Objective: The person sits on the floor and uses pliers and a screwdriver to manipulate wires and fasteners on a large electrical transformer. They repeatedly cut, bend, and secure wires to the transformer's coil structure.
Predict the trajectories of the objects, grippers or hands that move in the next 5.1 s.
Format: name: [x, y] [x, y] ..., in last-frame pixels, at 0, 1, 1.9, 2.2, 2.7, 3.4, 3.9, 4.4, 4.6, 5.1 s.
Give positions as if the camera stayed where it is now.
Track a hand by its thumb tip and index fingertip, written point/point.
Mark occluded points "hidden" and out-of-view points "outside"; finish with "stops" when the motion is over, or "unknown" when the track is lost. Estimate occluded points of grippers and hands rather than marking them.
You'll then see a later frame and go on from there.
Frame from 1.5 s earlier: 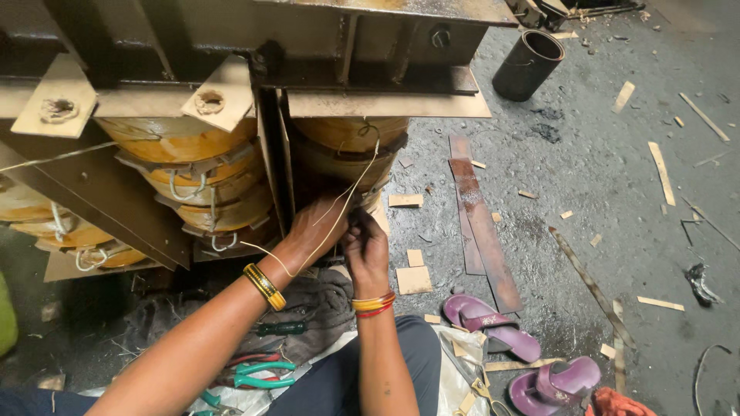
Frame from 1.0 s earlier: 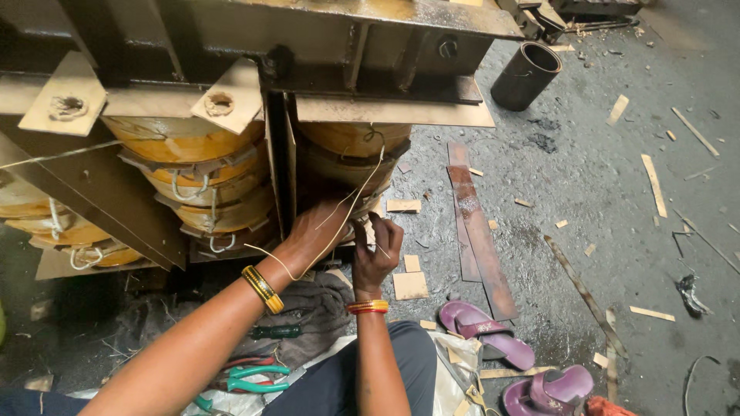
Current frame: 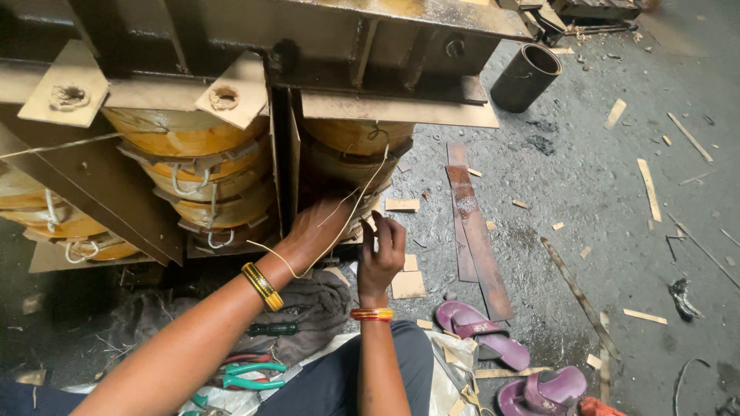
thin coil lead wire: [340, 205] [339, 201] [341, 205] [342, 206] [340, 205] [343, 203] [344, 202] [377, 200] stops
left hand: [347, 224]/[346, 214] [347, 220]/[345, 207] [345, 215]/[347, 211] [347, 218]/[349, 211] [345, 219]/[346, 213] [346, 221]/[346, 211] [346, 211]/[354, 203] [366, 209]/[371, 198] [370, 209]/[371, 204] [362, 215]/[364, 206]
right hand: [369, 227]/[375, 215] [360, 215]/[365, 212] [351, 227]/[369, 216] [366, 222]/[368, 213] [347, 226]/[372, 217] [372, 224]/[376, 212] [357, 216]/[363, 212] [378, 219]/[377, 218] [371, 223]/[368, 218] [379, 223]/[368, 215]

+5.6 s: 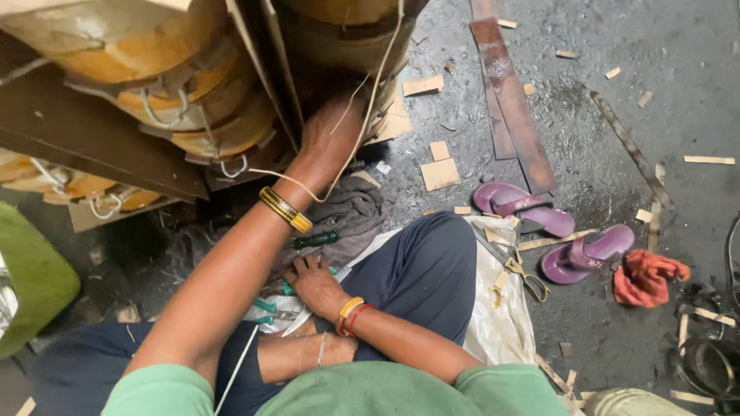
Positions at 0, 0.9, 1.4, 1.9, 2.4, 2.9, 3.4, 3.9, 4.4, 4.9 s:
teal-handled wire cutters: [296, 284] [331, 241] [387, 146] [386, 145] [386, 143] [408, 188] [322, 226] [312, 265] [307, 266] [301, 267]
thin coil lead wire: [349, 106] [336, 86] [341, 89] [349, 88] [350, 89] [328, 90] [311, 92] [334, 112] [340, 97] [380, 105]
left hand: [365, 116]/[365, 104] [366, 120]/[356, 107] [371, 116]/[364, 107] [375, 114]/[374, 95] [377, 111]/[370, 101] [373, 118]/[361, 110] [358, 115]/[349, 117] [366, 121]/[358, 125] [356, 116]/[352, 119] [389, 94]/[405, 105]
right hand: [298, 287]/[286, 272] [319, 255]/[320, 247] [354, 156]/[356, 143] [356, 157]/[359, 142] [359, 152]/[359, 143] [402, 181]/[390, 169] [327, 241]/[328, 232] [310, 275]/[313, 252] [310, 273]/[302, 245] [321, 251]/[320, 234]

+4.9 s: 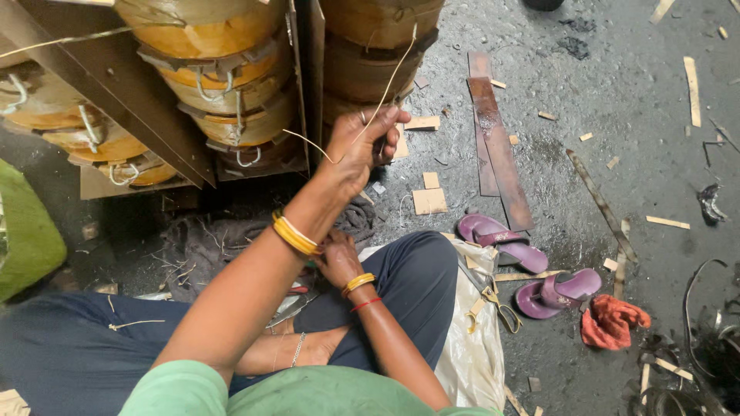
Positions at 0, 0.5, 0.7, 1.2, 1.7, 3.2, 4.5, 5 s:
long cream-sleeved wire: [365, 127] [365, 127] [365, 127] [372, 156] [356, 152] [411, 153] stops
thin coil lead wire: [387, 121] [367, 124] [360, 124] [340, 127] [349, 122] hidden [383, 110] [384, 107]
left hand: [395, 113]/[407, 123] [373, 191]/[383, 198] [346, 97]/[342, 70] [346, 132]/[348, 112] [343, 144]/[358, 145] unknown
right hand: [317, 259]/[317, 243] [350, 253]/[354, 241] [315, 257]/[316, 241] [318, 254]/[319, 239] [334, 228]/[336, 216] [311, 278]/[313, 271] [422, 113]/[413, 101] [421, 124]/[416, 111]

